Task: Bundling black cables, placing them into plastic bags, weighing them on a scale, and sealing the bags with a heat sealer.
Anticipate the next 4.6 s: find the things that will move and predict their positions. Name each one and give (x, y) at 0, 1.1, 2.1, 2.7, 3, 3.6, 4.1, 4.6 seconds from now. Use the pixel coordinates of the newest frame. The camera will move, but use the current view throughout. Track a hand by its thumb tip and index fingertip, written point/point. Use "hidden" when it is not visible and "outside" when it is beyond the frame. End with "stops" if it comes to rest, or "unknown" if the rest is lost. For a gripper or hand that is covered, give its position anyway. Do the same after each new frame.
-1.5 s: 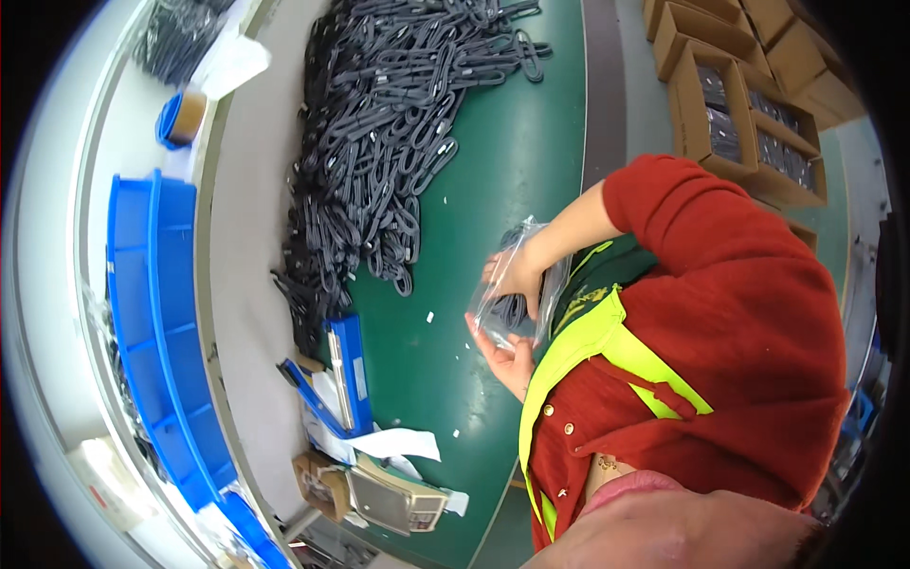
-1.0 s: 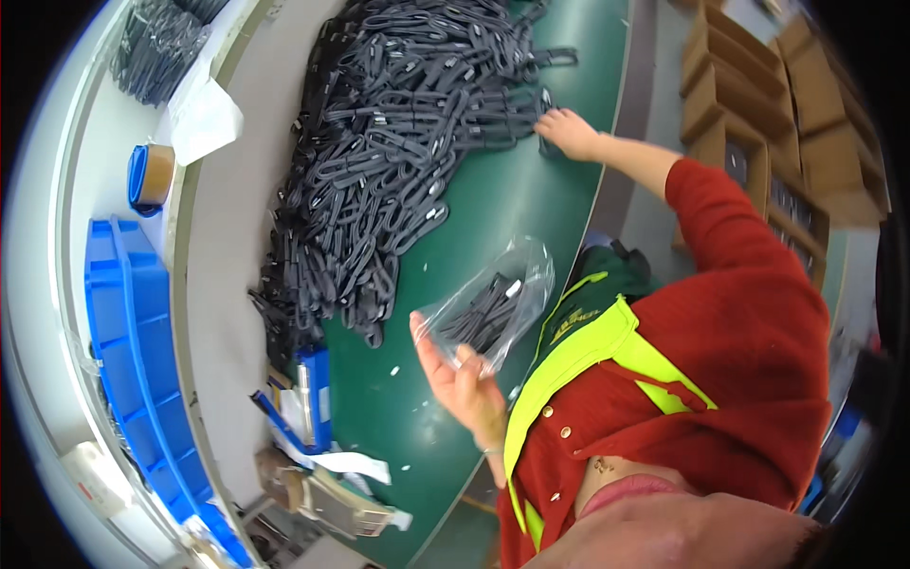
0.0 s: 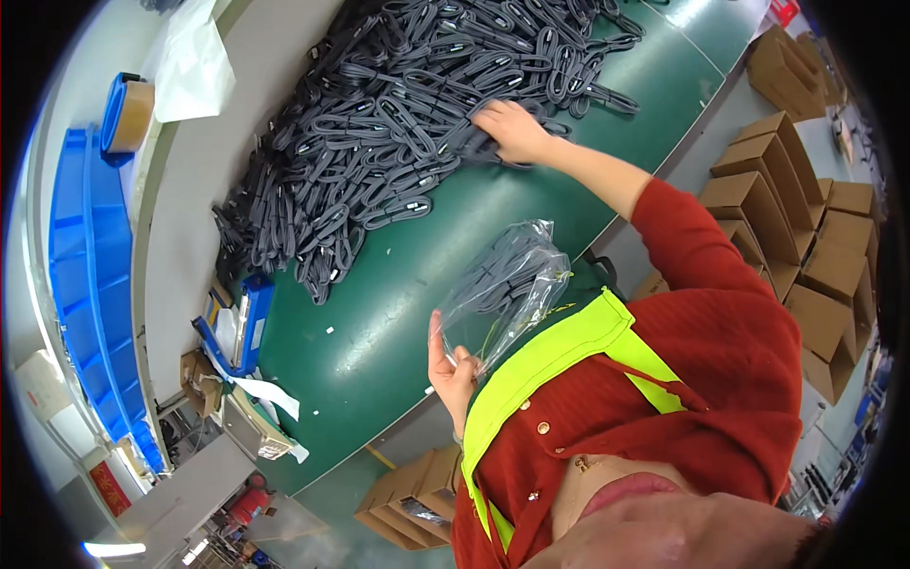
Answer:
clear plastic bag of cables: (505, 289) (510, 281) (501, 298) (502, 284) (464, 306) (507, 292) (490, 299) (494, 308)
bunch of coiled black cables: (491, 142) (531, 124) (486, 194) (478, 334) (478, 263) (500, 310) (486, 306) hidden
left hand: (474, 364)/(436, 319) (474, 352)/(444, 315) (428, 315)/(436, 288) (417, 298)/(450, 297) (439, 316)/(440, 295) (488, 352)/(455, 301) (472, 353)/(436, 302) (474, 354)/(438, 304)
right hand: (494, 141)/(484, 126) (548, 127)/(541, 113) (496, 217)/(471, 205) (490, 350)/(462, 345) (494, 309)/(444, 284) (516, 298)/(501, 291) (517, 298)/(492, 277) (526, 294)/(520, 290)

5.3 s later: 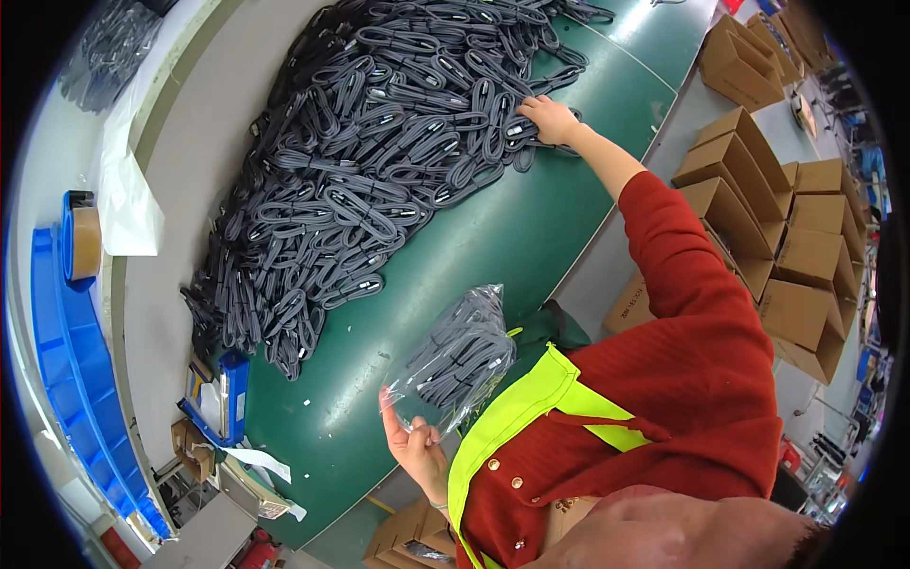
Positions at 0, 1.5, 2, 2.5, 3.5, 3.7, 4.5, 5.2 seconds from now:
clear plastic bag of cables: (455, 361) (450, 348) (450, 371) (451, 381) (451, 372) (447, 366) (447, 348) (442, 346)
bunch of coiled black cables: (526, 132) (475, 165) (471, 144) (433, 400) hidden hidden hidden hidden
bunch of coiled black cables: hidden hidden hidden hidden (532, 151) (530, 164) (457, 183) (405, 161)
right hand: (534, 121)/(526, 110) (490, 150)/(477, 142) (480, 152)/(464, 127) (448, 389)/(428, 377) (538, 158)/(526, 146) (541, 157)/(527, 146) (462, 182)/(448, 173) (409, 149)/(398, 145)

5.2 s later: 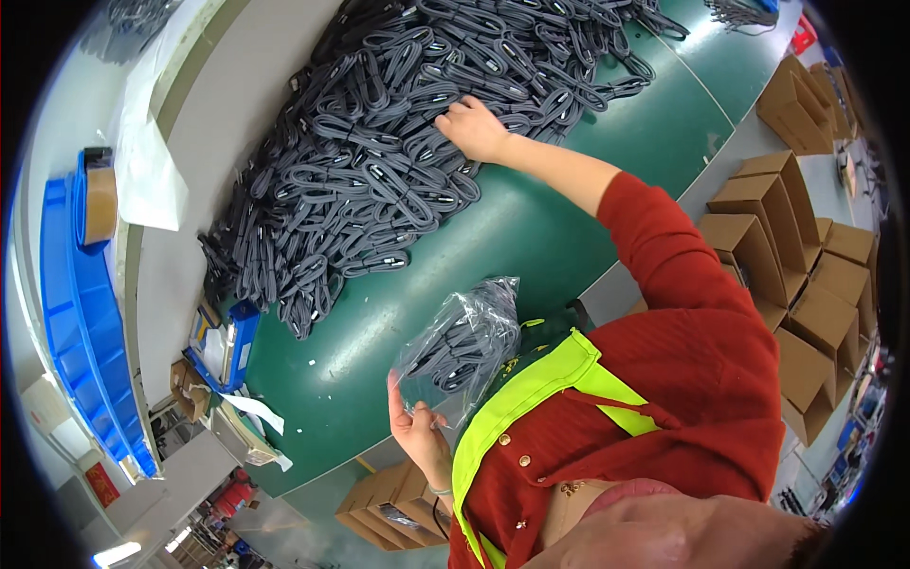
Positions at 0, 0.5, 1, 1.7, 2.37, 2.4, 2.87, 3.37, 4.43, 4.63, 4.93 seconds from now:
clear plastic bag of cables: (461, 346) (459, 354) (457, 360) (462, 371) (449, 383) (453, 381) (460, 384) (458, 374) stops
bunch of coiled black cables: (452, 144) (460, 155) (486, 197) (452, 375) (452, 384) (452, 384) hidden hidden hidden hidden hidden
single coiled black cable: hidden hidden hidden (458, 290) (458, 290) (458, 290) (471, 269) (439, 217) hidden hidden hidden
bunch of coiled black cables: hidden hidden hidden hidden hidden hidden hidden (429, 210) (409, 260) (414, 262) (443, 196)
left hand: (427, 413)/(396, 380) (430, 413)/(398, 379) (436, 411)/(400, 370) (433, 409)/(405, 375) (415, 417)/(400, 379) (413, 418)/(399, 380) (410, 430)/(397, 397) (412, 425)/(396, 391) (411, 422)/(397, 387) unknown
right hand: (458, 133)/(448, 126) (476, 156)/(466, 146) (482, 262)/(469, 210) (486, 379)/(467, 359) (496, 390)/(475, 350) (512, 380)/(499, 343) (490, 265)/(475, 258) (462, 212)/(451, 197) (426, 251)/(417, 231) (440, 255)/(427, 237) (470, 204)/(468, 184)

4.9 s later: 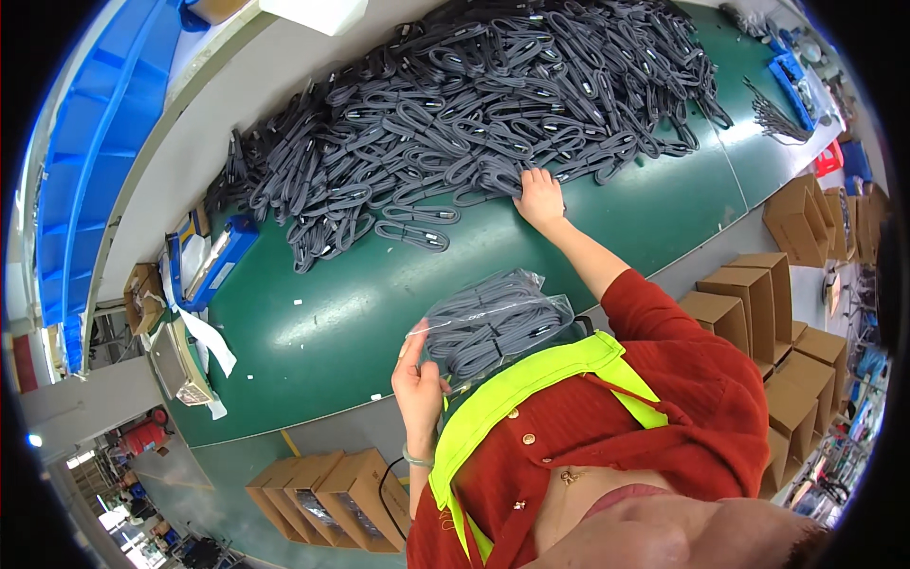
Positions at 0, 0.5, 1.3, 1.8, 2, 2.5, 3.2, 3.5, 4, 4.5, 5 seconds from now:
clear plastic bag of cables: (493, 326) (493, 330) (475, 334) (489, 332) (486, 321) (489, 333) (460, 349) (469, 329) (470, 341) (477, 340) (439, 323)
bunch of coiled black cables: (502, 178) (511, 177) (454, 344) (479, 334) (472, 325) hidden hidden hidden hidden hidden hidden
left hand: (430, 370)/(430, 326) (431, 375)/(419, 326) (443, 364)/(424, 315) (446, 373)/(436, 319) (444, 366)/(433, 313) (425, 359)/(428, 316) (404, 373)/(407, 334) (409, 375)/(408, 332) (413, 393)/(400, 348) (428, 347)/(432, 341) (387, 319)/(394, 323)
right hand: (523, 194)/(529, 175) (520, 199)/(536, 183) (488, 343)/(467, 317) (471, 360)/(451, 311) (469, 356)/(451, 297) (572, 302)/(573, 301) (487, 363)/(495, 357) (461, 360)/(464, 348) (544, 355)/(549, 340) (515, 361)/(505, 327) (438, 341)/(442, 320)

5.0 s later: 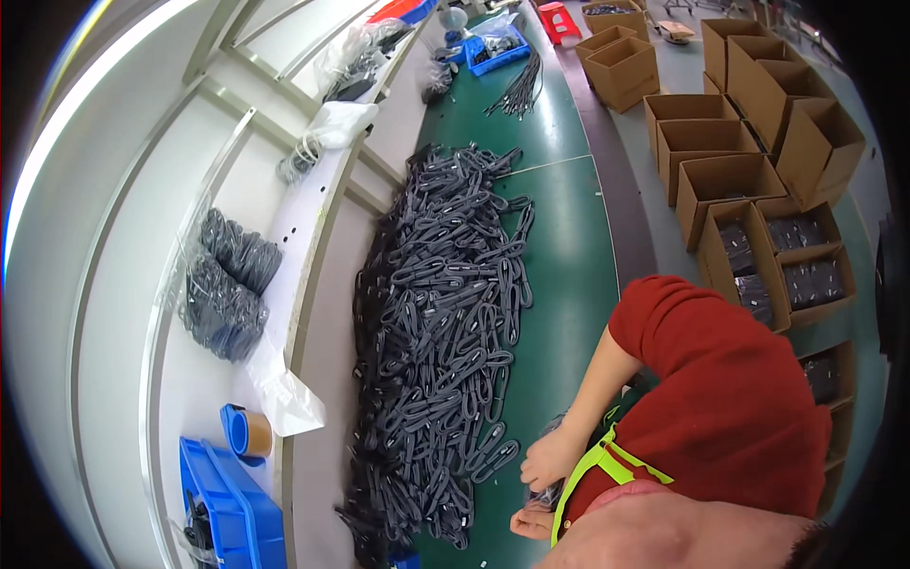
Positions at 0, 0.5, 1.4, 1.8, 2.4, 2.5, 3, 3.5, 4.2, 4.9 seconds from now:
clear plastic bag of cables: (547, 481) (555, 434) (553, 469) (555, 479) outside outside outside outside outside outside
left hand: (519, 512)/(527, 509) (559, 490)/(553, 482) (538, 481)/(545, 472) (544, 513)/(534, 510) outside outside outside outside outside outside
right hand: (557, 489)/(543, 478) (552, 493)/(550, 483) (557, 470)/(545, 453) (538, 472)/(551, 449) outside outside outside outside outside outside

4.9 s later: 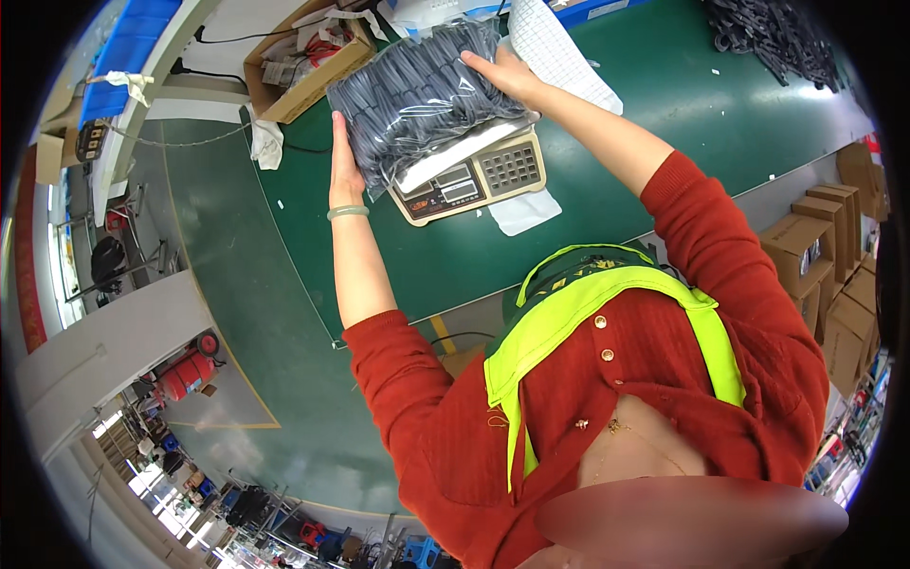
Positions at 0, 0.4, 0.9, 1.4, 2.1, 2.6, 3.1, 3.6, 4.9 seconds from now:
clear plastic bag of cables: (427, 102) (431, 96) (431, 96) (465, 90) (400, 88) (696, 115) (748, 140) (739, 143) (741, 151)
left hand: (333, 115)/(368, 110) (310, 144)/(337, 136) (292, 156)/(301, 152) (504, 19)/(470, 15) outside (609, 37)/(607, 64) (753, 134)/(748, 134) (743, 160)/(741, 159) (720, 146)/(720, 145)
right hand: (467, 53)/(494, 52) (507, 31)/(508, 43) (547, 32)/(533, 47) (528, 113)/(531, 110) (448, 118)/(460, 110) (765, 112)/(774, 106) (784, 146)/(789, 143) (779, 183)/(779, 155) (780, 130)/(787, 128)

